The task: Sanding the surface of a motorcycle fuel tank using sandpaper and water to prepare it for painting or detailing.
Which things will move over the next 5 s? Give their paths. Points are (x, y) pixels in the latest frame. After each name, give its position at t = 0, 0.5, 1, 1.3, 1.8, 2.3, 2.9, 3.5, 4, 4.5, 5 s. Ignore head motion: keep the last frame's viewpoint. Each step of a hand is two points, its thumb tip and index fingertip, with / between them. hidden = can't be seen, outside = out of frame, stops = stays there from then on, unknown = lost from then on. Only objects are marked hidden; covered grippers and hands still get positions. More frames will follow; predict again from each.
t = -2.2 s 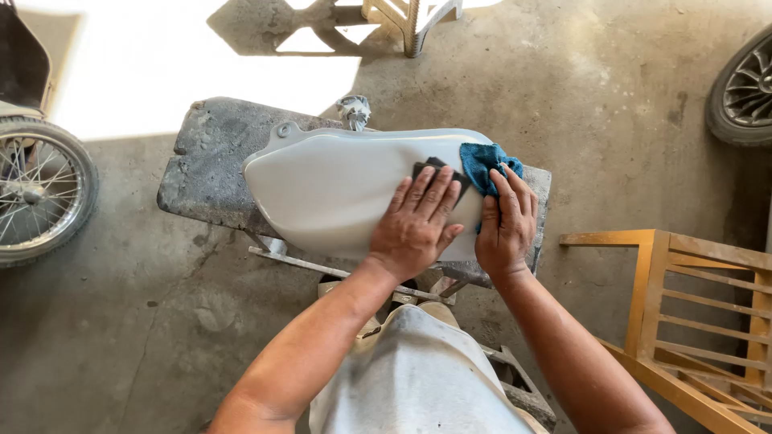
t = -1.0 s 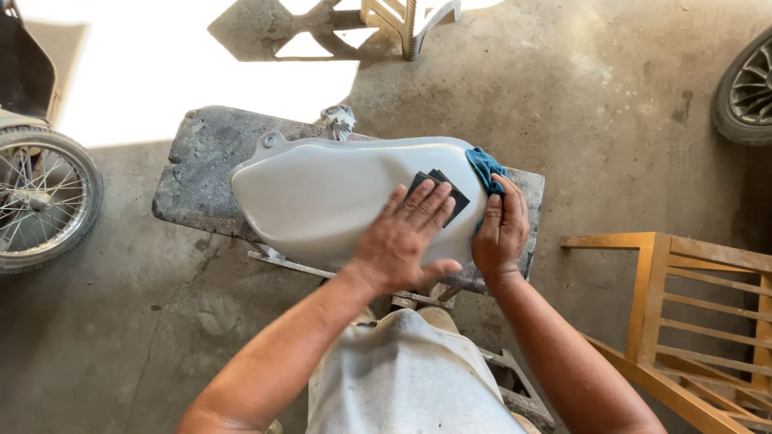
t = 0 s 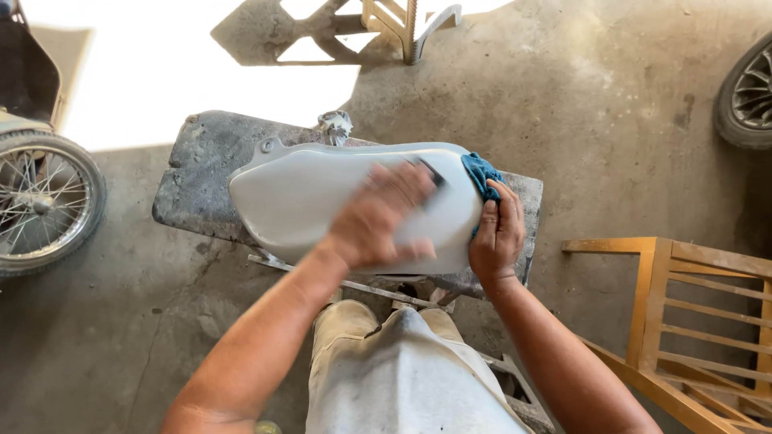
light gray motorcycle fuel tank: (358, 206) (356, 204) (353, 203) (355, 205) (358, 207) (356, 209) (334, 209) (340, 201) stops
black sandpaper piece: (422, 178) (445, 172) (439, 172) (447, 221) (371, 152) (430, 215) (381, 213) (332, 237) (272, 246) (344, 235) (397, 222)
blue cloth: (481, 174) (481, 174) (480, 175) (482, 175) (484, 176) (482, 178) (462, 183) (458, 180) stops
left hand: (430, 267)/(439, 193) (460, 232)/(434, 166) (453, 257)/(456, 179) (445, 301)/(444, 216) (402, 201)/(369, 144) (434, 290)/(424, 207) (384, 281)/(372, 199) (327, 304)/(339, 248) (273, 296)/(280, 255) (329, 289)/(341, 245) (381, 286)/(398, 228)
right hand: (493, 197)/(491, 179) (496, 200)/(493, 182) (497, 200)/(493, 182) (497, 198)/(493, 179) (498, 200)/(494, 182) (500, 200)/(497, 182) (454, 206)/(462, 187) (452, 202)/(462, 183) stops

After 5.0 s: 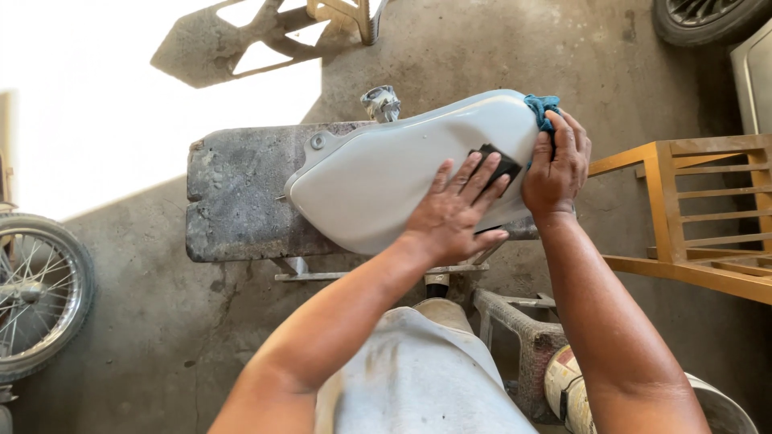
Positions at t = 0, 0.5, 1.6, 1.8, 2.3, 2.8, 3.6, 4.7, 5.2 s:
black sandpaper piece: (497, 169) (452, 163) (428, 132) (450, 131) (360, 142) (356, 148) (227, 219) (252, 207) (333, 198)
blue cloth: (543, 111) (544, 110) (543, 113) (542, 111) (542, 111) (541, 117) (318, 210) (472, 137) (574, 168)
left hand: (500, 236)/(497, 176) (474, 232)/(462, 163) (467, 198)/(439, 136) (484, 215)/(473, 140) (398, 202)/(367, 145) (370, 176)/(358, 141) (206, 223)/(214, 215) (230, 212)/(240, 200) (314, 190)/(319, 175)
right hand: (543, 134)/(546, 116) (542, 136)/(548, 116) (541, 141)/(546, 120) (539, 140)/(547, 118) (537, 143)/(546, 121) (539, 141)/(546, 122) (346, 246)/(322, 223) (484, 172)/(479, 145) (592, 162)/(601, 141)

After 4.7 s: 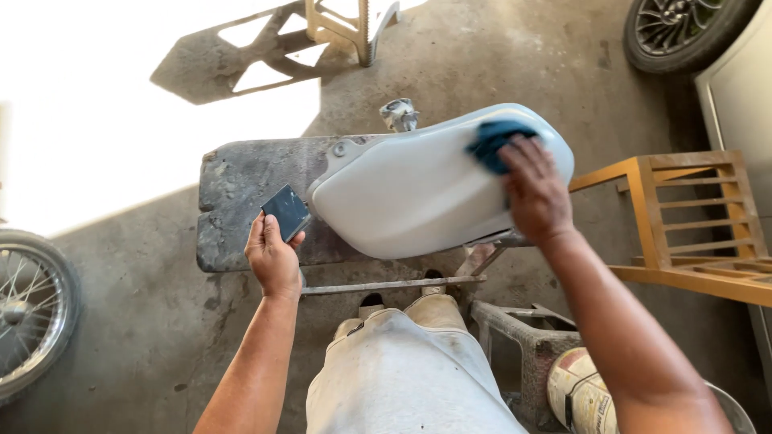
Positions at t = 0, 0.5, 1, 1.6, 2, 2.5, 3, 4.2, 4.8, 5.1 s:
black sandpaper piece: (286, 212) (369, 201) (482, 219) (597, 169) (572, 177) (584, 145) (570, 151) (523, 137) (474, 173) (538, 138)
blue cloth: (498, 143) (589, 171) (488, 259) (474, 157) (525, 165) (457, 126) stops
left hand: (267, 216)/(274, 205) (353, 193)/(356, 180) (473, 220)/(469, 202) (471, 171)/(464, 138) (549, 199)/(567, 173) (458, 137)/(461, 106) (461, 136)/(469, 99) (460, 138)/(469, 102) stops
right hand: (510, 175)/(505, 151) (606, 165)/(612, 147) (494, 228)/(476, 223) (595, 173)/(590, 169) (570, 179)/(566, 175) (583, 149)/(587, 128) (553, 167)/(570, 138) (493, 160)/(535, 128) (437, 213)/(487, 173) (498, 165)/(552, 131)

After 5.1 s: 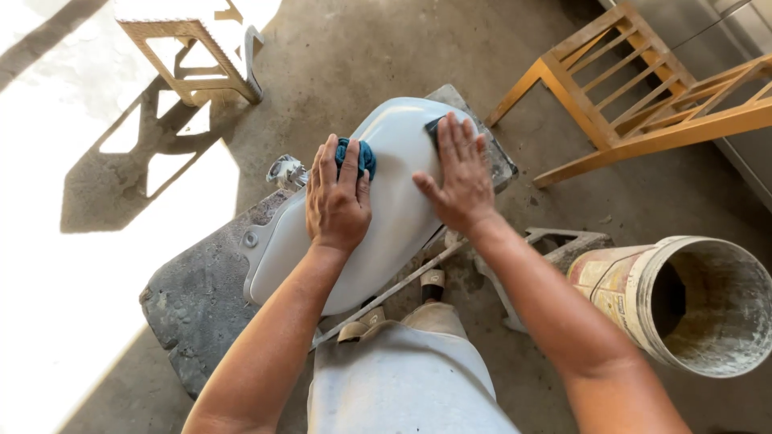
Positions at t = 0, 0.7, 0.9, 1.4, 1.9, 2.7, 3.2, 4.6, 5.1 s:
black sandpaper piece: (438, 131) (443, 143) (392, 191) (393, 218) (425, 166) (400, 174) (424, 107) (468, 152) (470, 150)
blue cloth: (355, 159) (352, 158) (352, 162) (352, 162) (349, 155) (340, 162) (329, 190) (439, 186) (433, 218)
left hand: (365, 174)/(353, 139) (364, 177)/(354, 143) (364, 174)/(353, 140) (360, 176)/(348, 141) (359, 173)/(345, 137) (344, 168)/(332, 144) (337, 210)/(323, 177) (430, 211)/(449, 182) (414, 235)/(433, 214)
right hand: (415, 175)/(448, 117) (425, 187)/(457, 127) (384, 250)/(398, 184) (396, 258)/(401, 192) (424, 217)/(433, 153) (398, 224)/(410, 156) (403, 132)/(420, 95) (465, 172)/(477, 137) (475, 169)/(476, 140)

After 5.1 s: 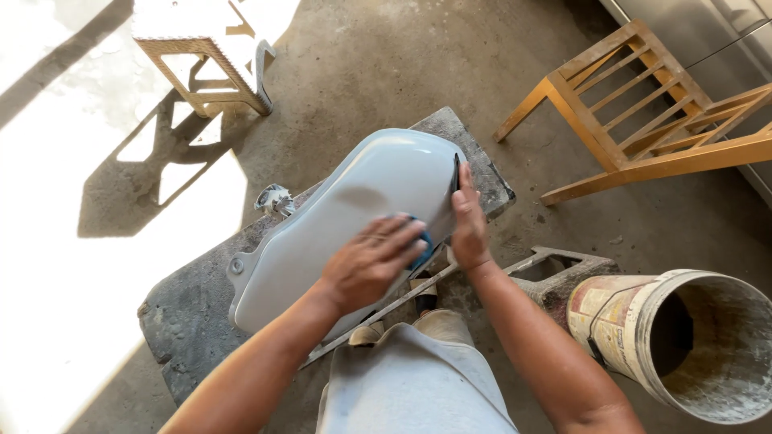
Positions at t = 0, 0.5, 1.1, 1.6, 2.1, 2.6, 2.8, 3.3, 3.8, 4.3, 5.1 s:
black sandpaper piece: (456, 175) (438, 154) (361, 249) (402, 171) (430, 132) (439, 175) (425, 216) (455, 171) (422, 135) (455, 160) (464, 178)
blue cloth: (416, 245) (326, 220) (328, 220) (328, 219) (331, 220) (328, 222) (331, 220) (331, 224) (332, 223) (349, 176) (384, 121)
left hand: (397, 261)/(416, 241) (331, 240)/(325, 211) (332, 241)/(328, 208) (335, 242)/(329, 209) (336, 242)/(330, 208) (331, 240)/(325, 210) (334, 240)/(329, 208) (333, 244)/(330, 214) (335, 243)/(330, 213) (358, 194)/(343, 156) (436, 132)/(432, 137)
right hand: (460, 195)/(463, 164) (416, 191)/(446, 139) (360, 294)/(364, 230) (387, 231)/(403, 168) (414, 157)/(437, 114) (415, 206)/(452, 161) (400, 256)/(437, 207) (431, 193)/(468, 156) (395, 178)/(416, 134) (439, 173)/(451, 141) (453, 199)/(468, 161)

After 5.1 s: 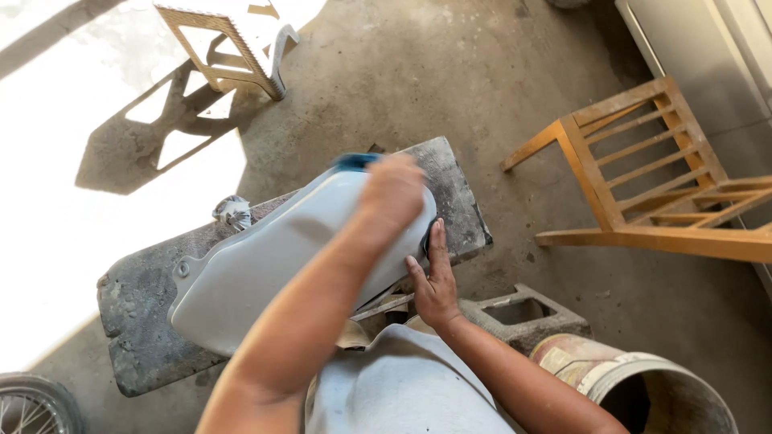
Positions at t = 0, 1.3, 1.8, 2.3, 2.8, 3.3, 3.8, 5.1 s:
light gray motorcycle fuel tank: (304, 259) (321, 276) (330, 285) (328, 281) (331, 271) (324, 269) (325, 268) (315, 263)
black sandpaper piece: (428, 239) hidden hidden (348, 211) (311, 231) (296, 234) (293, 269) (397, 245)
blue cloth: (359, 163) (308, 207) (272, 272) (249, 272) (214, 288) (210, 284) (208, 284) (245, 298)
left hand: (411, 186)/(407, 187) (309, 219)/(295, 200) (277, 309)/(255, 286) (241, 313)/(218, 295) (214, 324)/(194, 305) (206, 316)/(191, 297) (206, 318)/(192, 296) (258, 340)/(248, 310)
right hand: (412, 258)/(437, 222) (338, 207)/(327, 200) (325, 264)/(318, 218) (339, 296)/(342, 220) (288, 314)/(306, 236) (274, 307)/(286, 235) (269, 348)/(286, 274) (388, 275)/(388, 253)

